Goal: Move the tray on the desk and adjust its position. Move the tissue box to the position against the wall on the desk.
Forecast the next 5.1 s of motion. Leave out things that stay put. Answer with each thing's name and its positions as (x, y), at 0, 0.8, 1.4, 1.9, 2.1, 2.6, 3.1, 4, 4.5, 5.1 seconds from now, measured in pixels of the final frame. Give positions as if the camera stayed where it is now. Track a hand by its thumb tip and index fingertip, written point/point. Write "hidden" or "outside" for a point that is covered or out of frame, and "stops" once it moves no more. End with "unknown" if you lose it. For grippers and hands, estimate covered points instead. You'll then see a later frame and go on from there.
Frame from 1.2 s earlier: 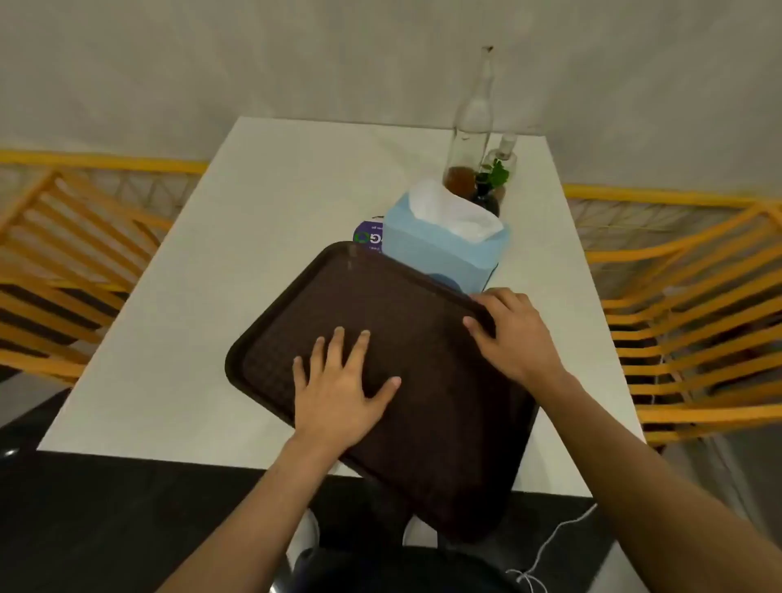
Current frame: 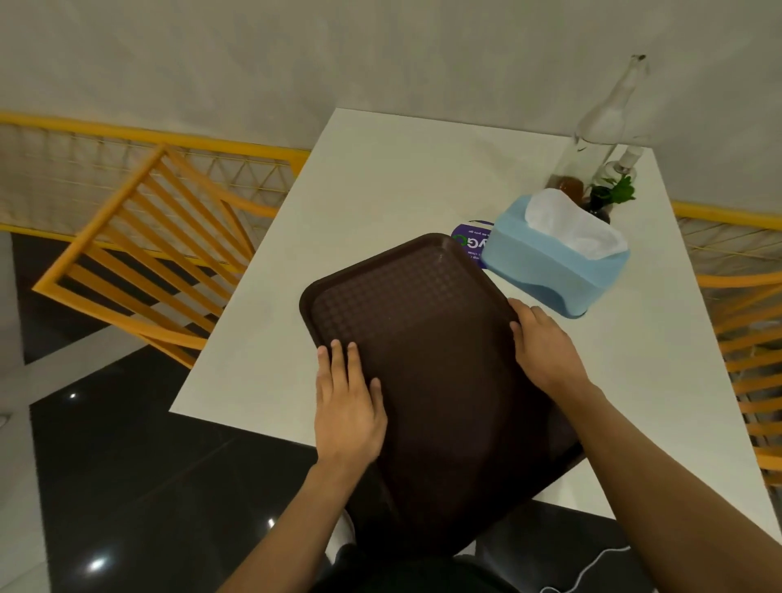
dark brown plastic tray: (442, 377) (372, 332) (354, 301) (352, 266) (351, 255) (350, 253) (350, 253) (349, 246) stops
light blue tissue box: (556, 254) (556, 254) (556, 254) (556, 254) (556, 254) (556, 254) (556, 254) (556, 254) (556, 254) (517, 235)
left hand: (373, 374)/(346, 343) (284, 340)/(273, 307) (268, 296)/(264, 274) (272, 248)/(272, 231) (271, 241)/(272, 222) (270, 239)/(271, 219) (273, 240)/(274, 219) (322, 220)/(320, 193) (527, 251)/(492, 197) (488, 242)/(491, 196)
right hand: (512, 322)/(513, 302) (451, 308)/(470, 284) (433, 292)/(450, 271) (426, 260)/(443, 242) (423, 246)/(440, 233) (424, 249)/(441, 238) (425, 250)/(442, 238) (449, 249)/(459, 247) (597, 258)/(671, 251) (524, 267)/(565, 233)

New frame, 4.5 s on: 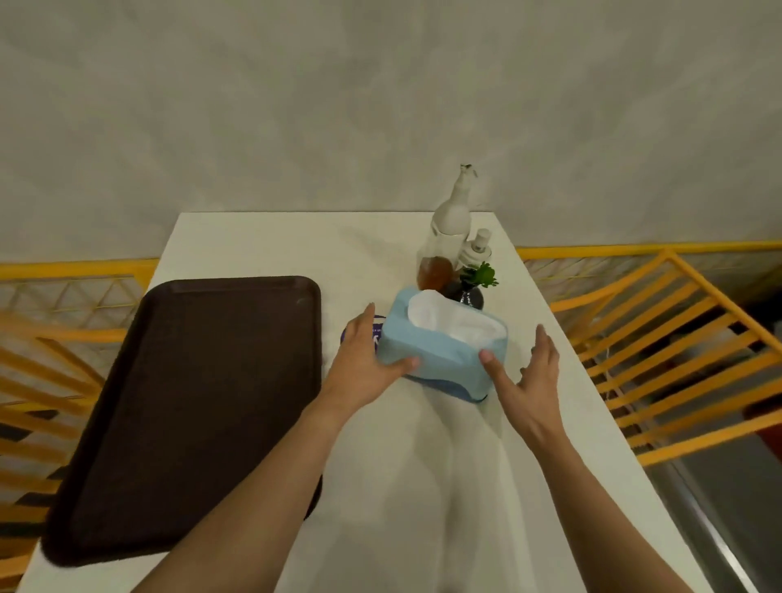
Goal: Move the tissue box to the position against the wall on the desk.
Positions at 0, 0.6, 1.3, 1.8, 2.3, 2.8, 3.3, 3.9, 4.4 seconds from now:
light blue tissue box: (444, 345) (406, 332) (376, 278) (345, 248) (288, 235) (229, 235) (218, 221) (215, 211) (212, 209)
left hand: (420, 361)/(372, 304) (379, 351)/(371, 303) (349, 287)/(341, 253) (321, 261)/(305, 236) (264, 245)/(245, 228) (199, 248)/(170, 227) (175, 230)/(168, 211) (170, 217)/(165, 199) (167, 214)/(162, 198)
right hand: (485, 351)/(539, 325) (422, 370)/(449, 324) (381, 306)/(418, 276) (358, 270)/(382, 242) (315, 249)/(330, 220) (265, 240)/(274, 213) (250, 227)/(262, 204) (245, 217)/(259, 195) (243, 215)/(256, 193)

